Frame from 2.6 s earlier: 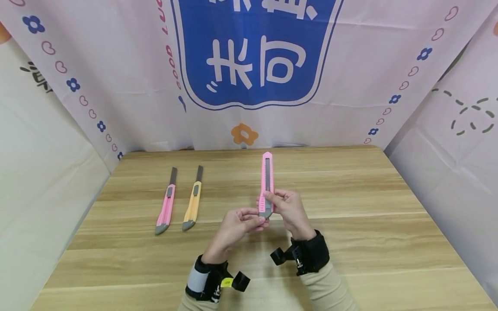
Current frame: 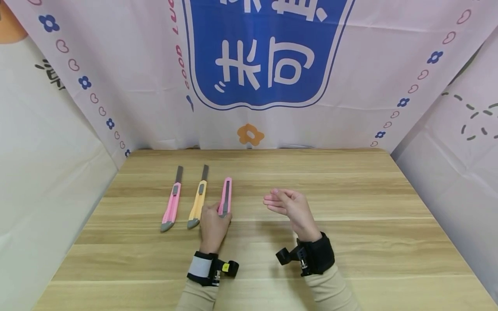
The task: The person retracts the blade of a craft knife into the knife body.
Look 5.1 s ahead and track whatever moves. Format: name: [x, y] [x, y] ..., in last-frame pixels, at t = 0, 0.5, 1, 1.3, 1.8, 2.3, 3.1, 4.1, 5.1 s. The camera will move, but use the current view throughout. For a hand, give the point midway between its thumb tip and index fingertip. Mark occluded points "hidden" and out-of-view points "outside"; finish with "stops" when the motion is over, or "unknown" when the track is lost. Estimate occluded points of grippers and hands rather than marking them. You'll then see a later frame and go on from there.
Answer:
yellow craft knife: [198, 200] [198, 200] [198, 200] [198, 200] [198, 200] [200, 202] [200, 199] [232, 185] [270, 193]
left hand: [219, 208] [219, 209] [219, 210] [222, 210] [196, 204] [193, 211] [194, 211] [224, 200] [262, 210]

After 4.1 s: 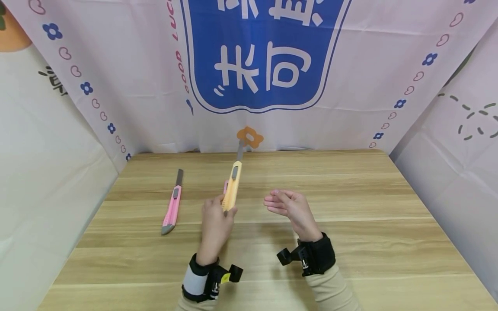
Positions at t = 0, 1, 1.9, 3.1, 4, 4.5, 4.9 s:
yellow craft knife: [232, 187] [269, 195] [274, 193] [277, 198] [281, 205] stops
left hand: [224, 201] [261, 211] [262, 212] [272, 231] [275, 241] stops

